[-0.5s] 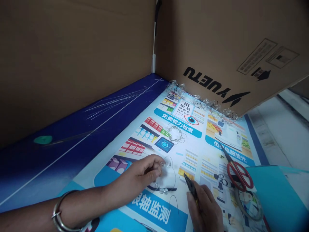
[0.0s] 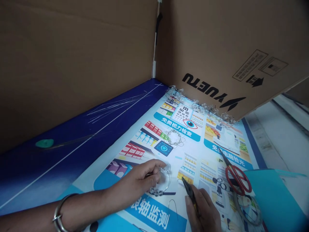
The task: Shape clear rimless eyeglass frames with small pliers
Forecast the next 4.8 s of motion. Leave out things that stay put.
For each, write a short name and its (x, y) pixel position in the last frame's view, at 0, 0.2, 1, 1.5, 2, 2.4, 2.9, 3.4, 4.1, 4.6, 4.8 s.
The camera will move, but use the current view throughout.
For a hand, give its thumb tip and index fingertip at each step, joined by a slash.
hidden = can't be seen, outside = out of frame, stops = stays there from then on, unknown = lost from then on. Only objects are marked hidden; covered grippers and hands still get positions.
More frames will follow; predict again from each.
small pliers with yellow-black handles: (191, 194) (190, 194) (189, 195) (187, 198) (185, 199) (184, 198) (184, 198) (182, 199) (184, 199) stops
wire frame with clear beads: (161, 180) (161, 182) (158, 187) (162, 196) (162, 200) (162, 198) (162, 200) (160, 202) (160, 202) (161, 199) (162, 199)
left hand: (161, 174)/(166, 169) (162, 175)/(165, 173) (162, 173)/(159, 177) (165, 178)/(163, 183) (166, 185)/(164, 187) (167, 186)/(170, 180) (167, 188)/(169, 188) (166, 188)/(167, 188) (164, 182)/(169, 188) stops
right hand: (188, 198)/(189, 185) (187, 198)/(188, 185) (187, 199)/(187, 185) (185, 203)/(185, 187) (184, 204)/(183, 187) stops

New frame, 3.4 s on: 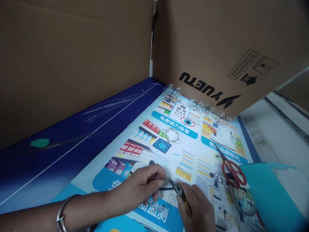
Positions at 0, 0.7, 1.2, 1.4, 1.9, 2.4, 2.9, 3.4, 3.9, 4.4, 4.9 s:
left hand: (165, 181)/(166, 182) (162, 175)/(168, 181) (162, 175)/(168, 180) (162, 175)/(166, 181) (164, 176)/(163, 183) (164, 176)/(163, 186) (163, 175)/(164, 185) (163, 176)/(164, 186) stops

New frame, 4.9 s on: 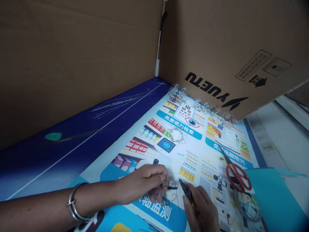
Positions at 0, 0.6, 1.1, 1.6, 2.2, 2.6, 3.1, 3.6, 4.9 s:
wire frame with clear beads: (166, 191) (166, 191) (166, 191) (165, 191) (166, 191) (166, 191) (165, 191) (165, 191) (178, 191)
left hand: (168, 176)/(169, 187) (168, 177)/(170, 188) (168, 177)/(169, 188) (169, 177)/(169, 187) (169, 177)/(169, 187) (168, 176)/(168, 187) (168, 177)/(168, 187) (168, 176)/(168, 188) (185, 182)/(182, 186)
right hand: (186, 199)/(185, 184) (186, 198)/(185, 184) (186, 198)/(185, 184) (186, 199)/(185, 184) (186, 198)/(185, 184) (186, 198)/(185, 184) (186, 198)/(185, 184) (185, 199)/(184, 184) (194, 199)/(191, 185)

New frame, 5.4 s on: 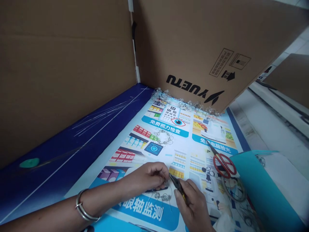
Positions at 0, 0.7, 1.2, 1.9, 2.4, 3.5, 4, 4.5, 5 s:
small pliers with yellow-black handles: (179, 186) (183, 187) (189, 186) (179, 191) (194, 212) outside (182, 226) (183, 223) (177, 219)
wire frame with clear beads: (163, 188) (169, 187) (168, 189) (160, 187) (167, 230) outside outside outside outside
left hand: (167, 180)/(169, 181) (175, 178)/(173, 179) (172, 174)/(169, 177) (167, 175)/(165, 175) (172, 212)/(172, 210) outside (157, 228)/(158, 230) (156, 219)/(158, 222) (157, 219)/(158, 221)
right hand: (177, 192)/(176, 181) (182, 193)/(179, 182) (187, 195)/(186, 183) (178, 198)/(177, 185) (190, 225)/(187, 202) outside outside outside outside/(177, 216)

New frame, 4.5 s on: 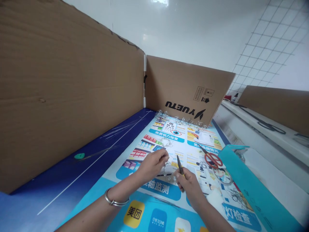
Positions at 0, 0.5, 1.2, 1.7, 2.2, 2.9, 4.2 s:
left hand: (167, 157)/(168, 161) (167, 156)/(168, 160) (169, 159)/(170, 164) stops
right hand: (178, 173)/(175, 177) (179, 176)/(178, 171) (182, 175)/(181, 170) (183, 177)/(181, 172) stops

